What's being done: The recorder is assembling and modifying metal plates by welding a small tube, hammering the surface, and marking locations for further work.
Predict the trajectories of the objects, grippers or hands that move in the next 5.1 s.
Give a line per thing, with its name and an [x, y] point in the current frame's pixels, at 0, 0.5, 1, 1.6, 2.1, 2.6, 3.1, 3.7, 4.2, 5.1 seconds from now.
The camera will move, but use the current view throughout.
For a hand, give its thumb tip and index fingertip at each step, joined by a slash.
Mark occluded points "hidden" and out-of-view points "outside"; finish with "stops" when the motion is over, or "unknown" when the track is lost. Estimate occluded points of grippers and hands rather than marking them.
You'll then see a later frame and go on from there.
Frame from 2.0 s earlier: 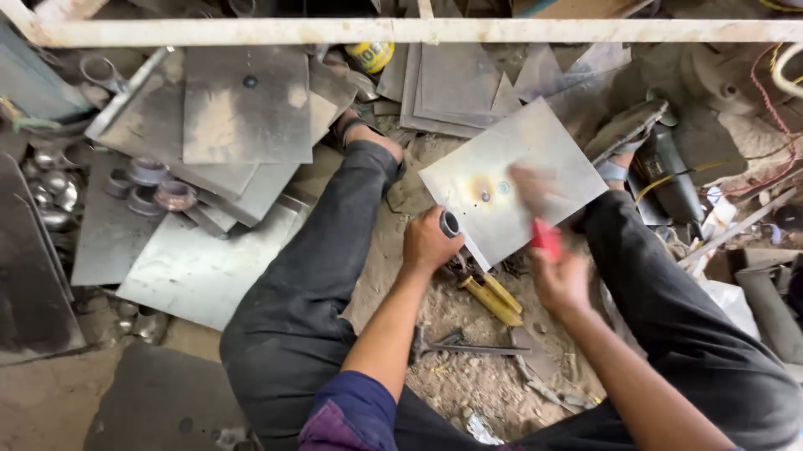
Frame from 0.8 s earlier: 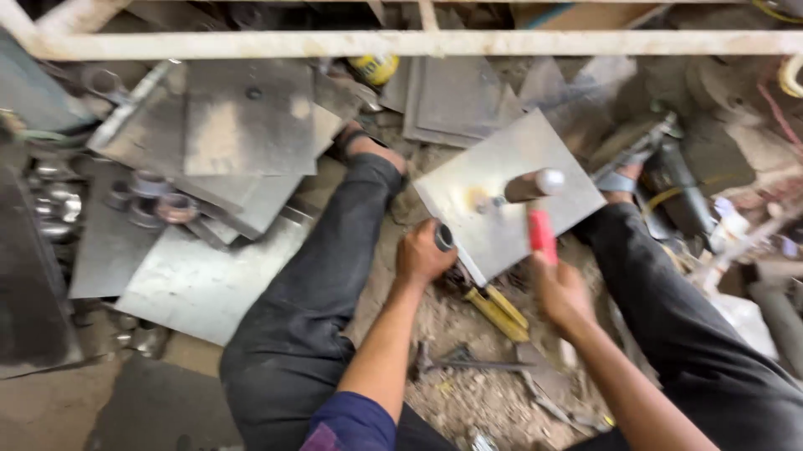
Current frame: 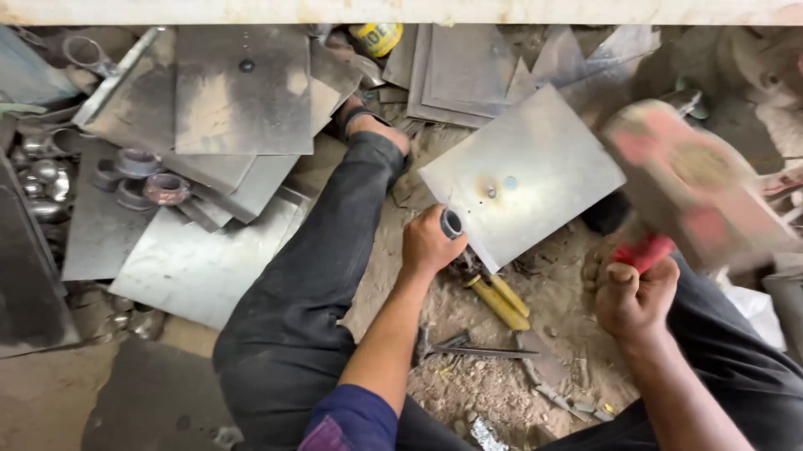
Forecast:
square metal plate with tube socket: [517, 179] [520, 172] [511, 163] [507, 170] [505, 171] [516, 179] [516, 187] [512, 179] [524, 197] [545, 207]
large hammer with red-banded wooden handle: [662, 232] [667, 210] [674, 185] [554, 219] [631, 194] [651, 219] [600, 295] [565, 313] [588, 323] [588, 323]
left hand: [462, 224]/[449, 209] [458, 219]/[447, 207] [456, 217]/[445, 207] [455, 216]/[445, 203] [457, 219]/[446, 206] [459, 219]/[447, 201] [460, 221]/[452, 211] [457, 216]/[452, 210] [464, 217]/[453, 205] [445, 245]/[443, 239]
right hand: [618, 264]/[598, 263] [596, 241]/[590, 264] [593, 223]/[585, 237] [546, 236]/[556, 236] [584, 232]/[574, 242] [585, 226]/[587, 236] [595, 314]/[584, 332] [562, 342]/[581, 321] [557, 313]/[564, 296] [560, 307]/[555, 292]

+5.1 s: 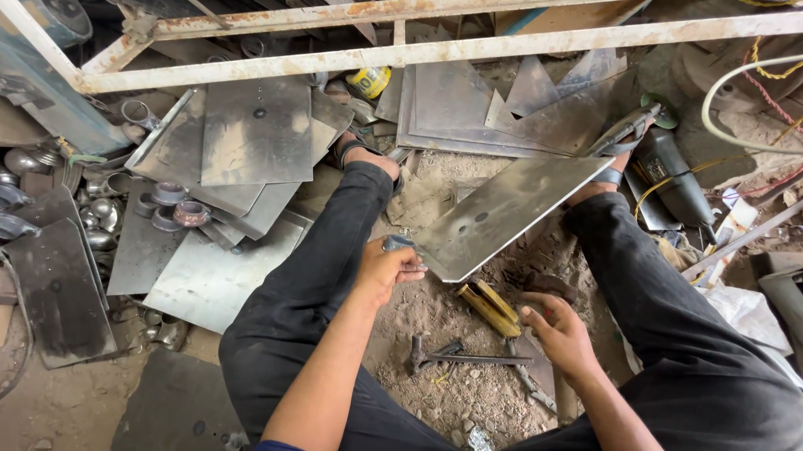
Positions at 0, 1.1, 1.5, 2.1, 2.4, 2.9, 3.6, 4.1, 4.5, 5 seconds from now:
square metal plate with tube socket: [504, 217] [496, 201] [496, 198] [509, 215] [516, 221] [504, 187] stops
left hand: [415, 256]/[414, 252] [403, 248]/[407, 253] [402, 247]/[406, 252] [416, 252]/[417, 248] [442, 248]/[436, 239] [458, 236]/[448, 229] [472, 251]/[444, 225] [568, 348]/[553, 315] [476, 284]/[497, 274] [447, 272]/[458, 266]
right hand: [526, 311]/[524, 298] [511, 327]/[507, 315] [508, 332]/[506, 318] [504, 337]/[503, 323] [502, 339]/[501, 322] [500, 340]/[498, 322] [506, 345]/[501, 325] [550, 308]/[509, 300] [514, 335]/[492, 283] [544, 267]/[550, 256]

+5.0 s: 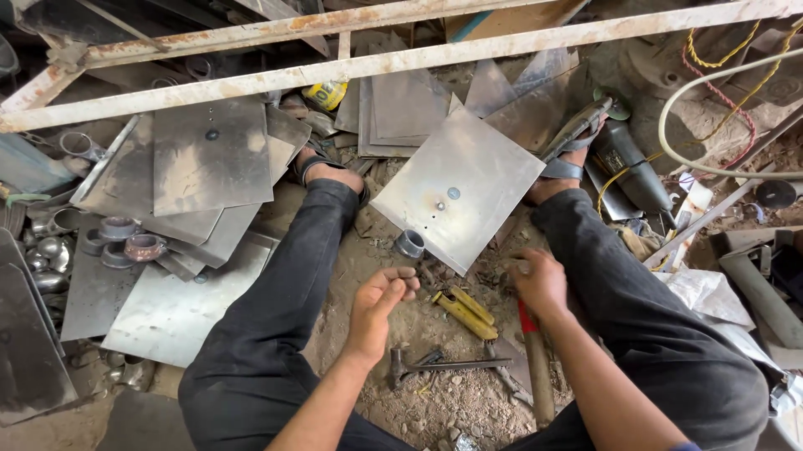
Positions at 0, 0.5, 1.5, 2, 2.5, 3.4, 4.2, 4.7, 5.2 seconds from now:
small metal rivet: hidden hidden hidden [485, 305] [458, 308] [454, 304] [456, 306] [453, 310] [478, 291]
left hand: [407, 284]/[419, 276] [393, 265]/[409, 263] [412, 274]/[425, 274] [463, 324]/[460, 305] [460, 326]/[456, 318] [450, 306]/[449, 307] [451, 306]/[447, 309] [451, 311]/[448, 310] [308, 288]/[289, 280]
right hand: [509, 264]/[514, 253] [490, 278]/[485, 275] [498, 267]/[501, 262] [492, 311]/[488, 296] [464, 315]/[460, 301] [461, 309]/[460, 306] [458, 316]/[459, 309] [458, 318]/[460, 308] [479, 295]/[482, 289]

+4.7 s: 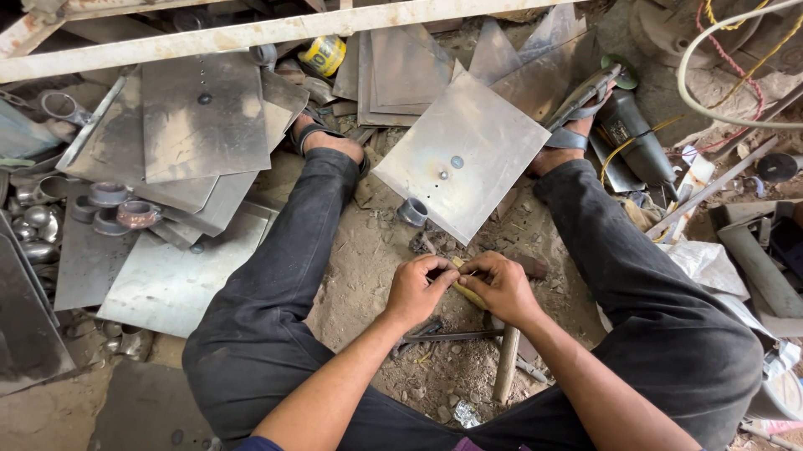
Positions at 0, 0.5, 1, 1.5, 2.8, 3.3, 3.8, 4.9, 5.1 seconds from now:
small metal rivet: [458, 273] [483, 256] [467, 249] [469, 250] [465, 248] [463, 254] [463, 259] [460, 165] [458, 169]
left hand: [456, 274]/[453, 273] [325, 235]/[306, 227] [334, 202]/[300, 176] [287, 269]/[270, 250] [379, 255]/[345, 210] [409, 244]/[374, 187] [432, 221]/[400, 199] [417, 220]/[400, 199] [418, 219]/[400, 199]
right hand: [462, 281]/[464, 272] [484, 260]/[487, 255] [469, 253]/[471, 247] [469, 255]/[473, 251] [467, 255]/[469, 249] [465, 259]/[468, 252] [464, 265]/[468, 261] [458, 172]/[458, 168] [458, 168]/[454, 169]

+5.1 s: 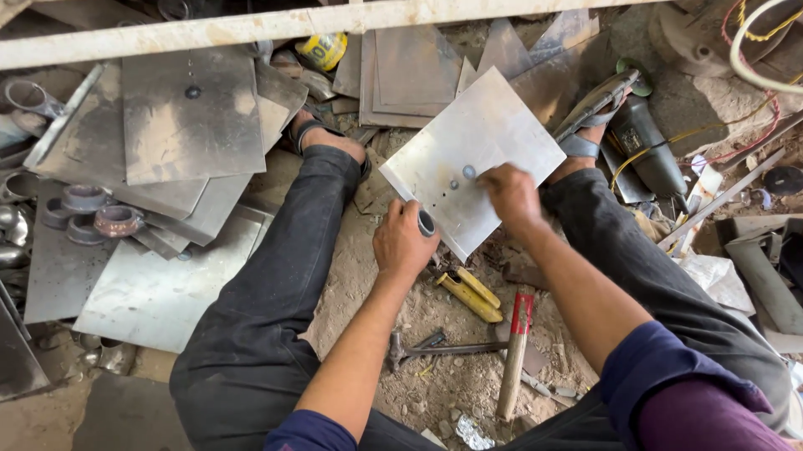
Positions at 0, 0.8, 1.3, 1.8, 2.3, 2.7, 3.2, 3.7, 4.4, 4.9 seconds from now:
square metal plate with tube socket: [472, 163] [471, 162] [469, 161] [472, 166] [492, 176] [489, 123] [481, 147] [525, 172] [520, 169] [511, 166]
small metal rivet: [477, 180] [477, 182] [471, 179] [491, 199] [482, 243] [459, 224] [449, 220] hidden hidden hidden
left hand: [435, 232]/[416, 211] [436, 233]/[417, 212] [435, 232]/[418, 212] [436, 225]/[421, 215] [436, 208]/[425, 214] [401, 195]/[406, 205] [403, 208]/[413, 218] [444, 240]/[448, 244] [438, 242]/[444, 245] [437, 242]/[441, 247]
right hand: [477, 180]/[473, 181] [475, 185]/[472, 185] [475, 181]/[468, 181] [499, 201]/[500, 196] [484, 245]/[480, 239] [462, 227]/[462, 223] [452, 219]/[453, 216] [485, 240]/[488, 237] [488, 245]/[494, 243] [507, 242]/[498, 240]

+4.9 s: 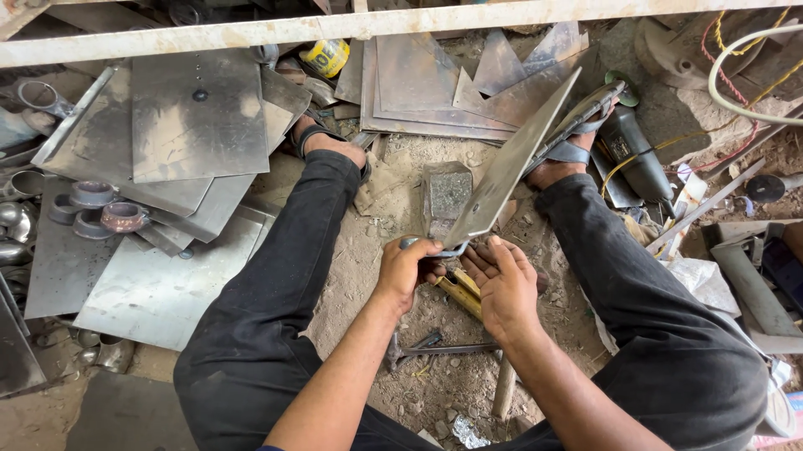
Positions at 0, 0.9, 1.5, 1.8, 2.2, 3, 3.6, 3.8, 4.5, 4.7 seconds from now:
square metal plate with tube socket: [504, 169] [474, 157] [482, 139] [486, 141] [485, 137] [479, 143] [479, 145] [476, 148] stops
small dark metal hammer: [438, 350] [438, 350] [438, 350] [438, 350] [438, 350] [438, 350] [430, 350] [430, 345] [489, 204] [483, 191]
left hand: [432, 243]/[437, 248] [437, 211]/[418, 202] [444, 191]/[427, 182] [445, 193]/[430, 184] [446, 196]/[430, 188] [442, 203]/[426, 193] [440, 204]/[425, 193] stops
right hand: [500, 243]/[492, 241] [497, 201]/[466, 196] [497, 197]/[468, 180] [497, 202]/[469, 187] [498, 206]/[476, 199] [474, 330]/[474, 323] [463, 355]/[460, 351] [453, 353]/[454, 354] [504, 236]/[509, 246] [497, 222]/[499, 238]

